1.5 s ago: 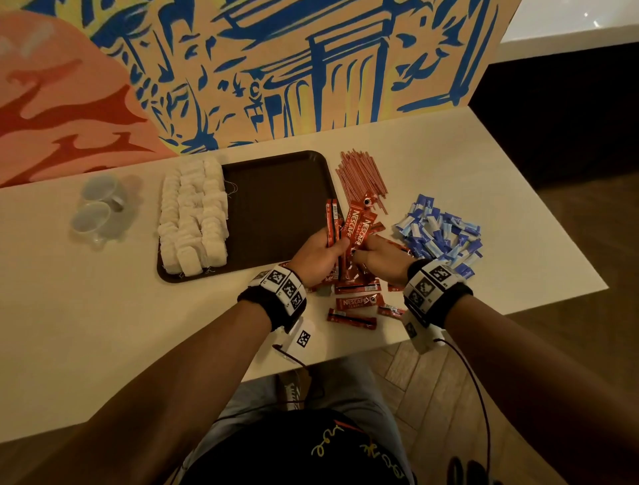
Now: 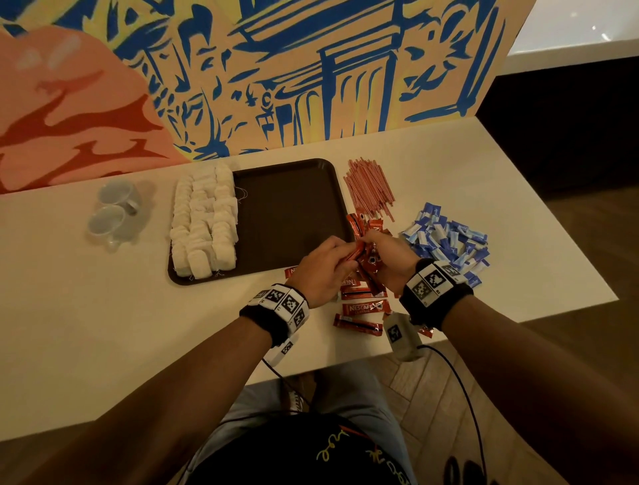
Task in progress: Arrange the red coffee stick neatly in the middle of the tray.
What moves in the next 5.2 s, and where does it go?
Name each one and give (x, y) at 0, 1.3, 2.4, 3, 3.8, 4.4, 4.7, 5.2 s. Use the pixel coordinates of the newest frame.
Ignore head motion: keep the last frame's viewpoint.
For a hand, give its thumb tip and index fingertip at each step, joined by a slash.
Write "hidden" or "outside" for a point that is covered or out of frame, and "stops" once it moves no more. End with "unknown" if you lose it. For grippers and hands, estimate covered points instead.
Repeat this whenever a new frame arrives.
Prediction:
bunch of red coffee sticks: (367, 255) (366, 239) (404, 303) (388, 272) (358, 269) (351, 286) (351, 280) (346, 244)
left hand: (354, 259)/(360, 243) (352, 268)/(353, 249) (360, 325)/(354, 300) (338, 326)/(343, 304) (349, 278)/(338, 266) (296, 298)/(291, 285) (289, 297)/(286, 287) (319, 272)/(324, 262)
right hand: (361, 241)/(358, 245) (355, 235)/(350, 244) (398, 319)/(403, 306) (382, 283)/(385, 287) (345, 258)/(345, 264) (351, 299)/(343, 269) (351, 288)/(346, 269) (341, 240)/(345, 250)

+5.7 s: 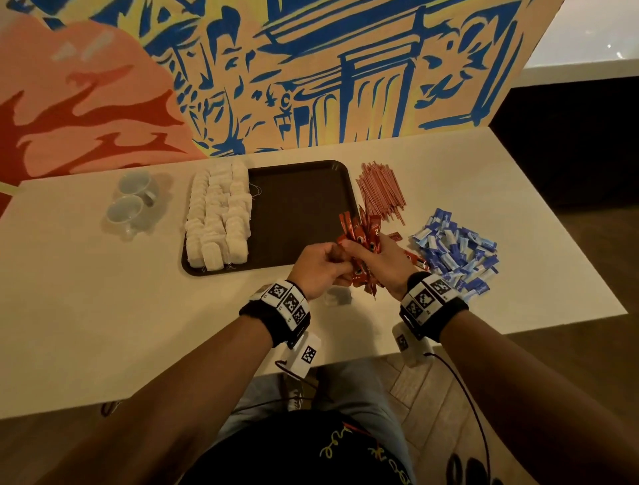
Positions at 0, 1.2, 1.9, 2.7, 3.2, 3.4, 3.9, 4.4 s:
bunch of red coffee sticks: (363, 248) (359, 273) (289, 248) (243, 222) (285, 214) (289, 215) (266, 172) (288, 121)
white tea bag: (338, 296) (320, 276) (254, 267) (219, 237) (227, 247) (234, 252) stops
left hand: (351, 267)/(351, 262) (306, 279)/(311, 271) (253, 265)/(255, 255) (210, 224)/(216, 220) (220, 242)/(224, 241) (231, 243)/(235, 243) (219, 153)/(226, 152) (231, 87)/(234, 94)
right hand: (345, 240)/(345, 243) (334, 270)/(336, 277) (262, 259)/(269, 257) (230, 248)/(230, 225) (268, 225)/(270, 221) (270, 224)/(274, 220) (247, 191)/(245, 183) (266, 139)/(264, 136)

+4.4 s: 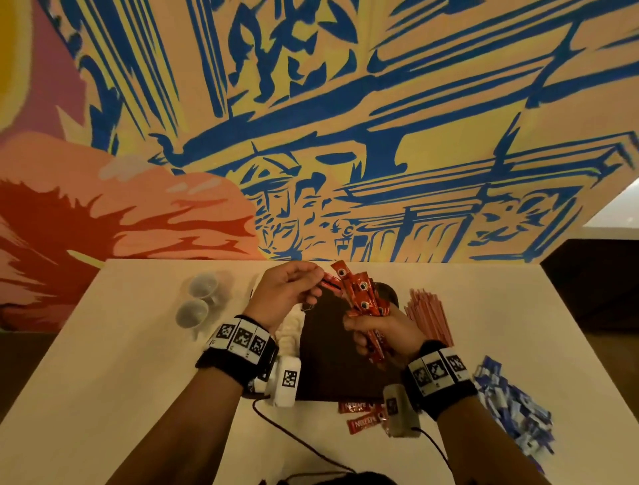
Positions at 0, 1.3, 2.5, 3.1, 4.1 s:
bunch of red coffee sticks: (366, 308) (371, 291) (379, 287) (396, 302) (385, 302)
red Nescafe coffee stick: (330, 283) (329, 293) (324, 296) (326, 287) (324, 292)
left hand: (321, 275)/(321, 274) (305, 320)/(316, 313) (315, 289)/(318, 289) (317, 284)/(319, 286) (342, 261)/(337, 264)
right hand: (345, 324)/(341, 315) (342, 291)/(348, 278) (362, 295)/(367, 288) (379, 309)/(385, 304) (370, 311)/(370, 303)

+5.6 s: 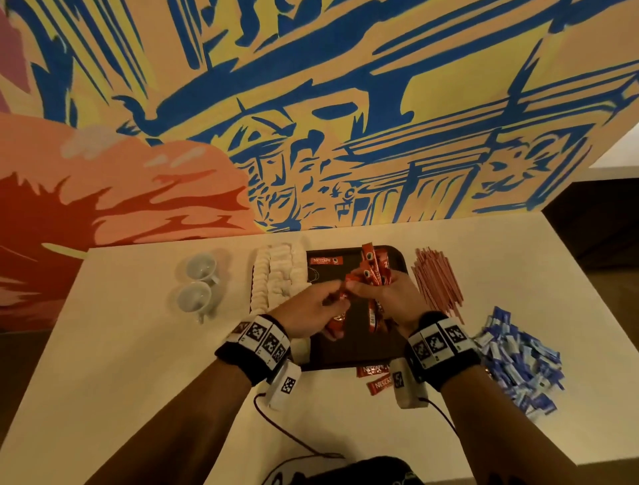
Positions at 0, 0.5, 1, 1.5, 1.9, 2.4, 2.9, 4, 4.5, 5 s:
bunch of red coffee sticks: (374, 280) (371, 253) (353, 252) (340, 257) (347, 256) (344, 254) (343, 255) (348, 252) stops
red Nescafe coffee stick: (339, 308) (339, 266) (329, 263) (328, 267) (331, 264) (328, 265) (327, 264) stops
left hand: (348, 300)/(358, 292) (330, 268)/(330, 264) (317, 263)/(321, 263) (317, 264)/(315, 260) (320, 261)/(318, 259) (317, 265)/(316, 261) (317, 262)/(316, 258) (323, 261)/(324, 257) (318, 257)/(322, 250) (318, 257)/(322, 250)
right hand: (353, 283)/(353, 276) (355, 265)/(360, 259) (344, 260)/(349, 260) (338, 269)/(341, 258) (342, 263)/(351, 257) (337, 260)/(348, 257) (338, 263)/(347, 256) (342, 259)/(350, 252) stops

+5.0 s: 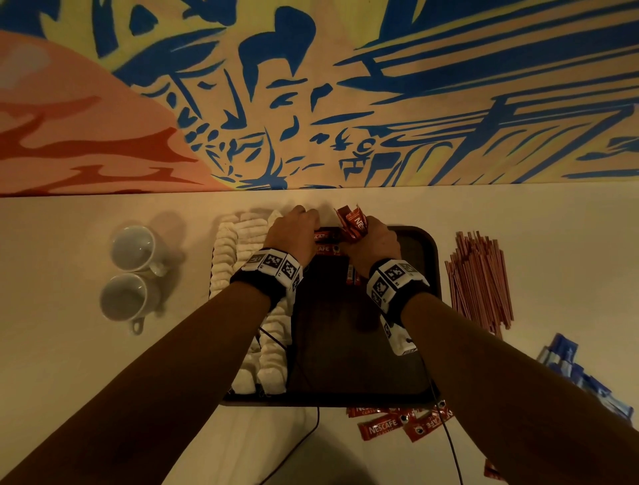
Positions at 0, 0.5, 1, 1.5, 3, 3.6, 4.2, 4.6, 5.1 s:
bunch of red coffee sticks: (352, 228) (345, 228) (347, 227) (360, 231) (395, 434) (392, 316) (413, 305) (412, 312) (407, 351)
red Nescafe coffee stick: hidden hidden hidden hidden (342, 429) (344, 308) (328, 265) (327, 261) hidden
left hand: (309, 239)/(315, 227) (311, 246)/(313, 239) (312, 240)/(312, 231) (321, 230)/(320, 226) (337, 432)/(338, 394) (342, 323)/(345, 305) (314, 268)/(318, 255) (309, 259)/(313, 248) (361, 309)/(366, 293)
right hand: (341, 240)/(355, 229) (338, 243)/(351, 228) (337, 239)/(353, 226) (338, 238)/(348, 224) (346, 434)/(350, 403) (373, 297)/(377, 301) (390, 299)/(394, 299) (390, 308)/(394, 307) (373, 348)/(375, 332)

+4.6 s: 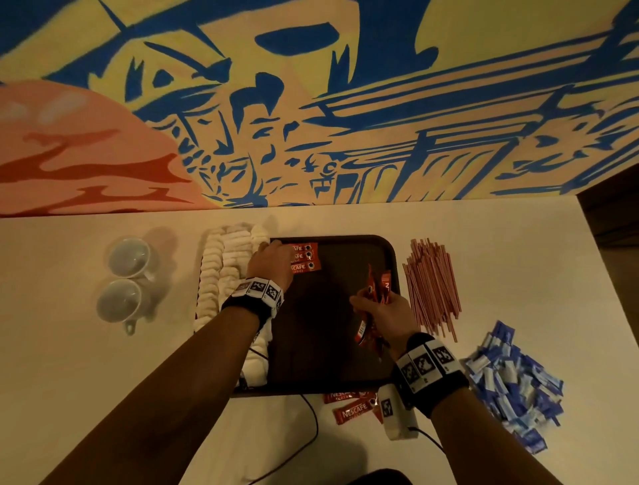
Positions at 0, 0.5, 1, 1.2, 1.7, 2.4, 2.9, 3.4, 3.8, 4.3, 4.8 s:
bunch of red coffee sticks: (372, 301) (363, 322) (331, 396) (346, 424) (405, 454) (411, 386) (369, 327) (383, 311) (382, 324) (382, 320) (380, 305)
red Nescafe coffee stick: hidden hidden (299, 398) (286, 428) (340, 484) (384, 394) (347, 324) (306, 290) (308, 276) (303, 276) (298, 282)
left hand: (287, 264)/(290, 255) (324, 286)/(328, 275) (290, 357)/(294, 342) (258, 361)/(267, 346) (301, 391)/(322, 382) (367, 402)/(365, 379) (338, 349)/(332, 326) (294, 295)/(298, 284) (292, 280)/(298, 267) (286, 275)/(289, 266) (359, 331)/(358, 316)
right hand: (354, 299)/(357, 298) (335, 321)/(337, 310) (290, 413)/(297, 391) (309, 425)/(314, 408) (355, 459)/(347, 426) (375, 390)/(367, 371) (338, 326)/(339, 318) (360, 299)/(361, 302) (360, 312)/(362, 313) (362, 304)/(363, 307) (365, 278)/(359, 294)

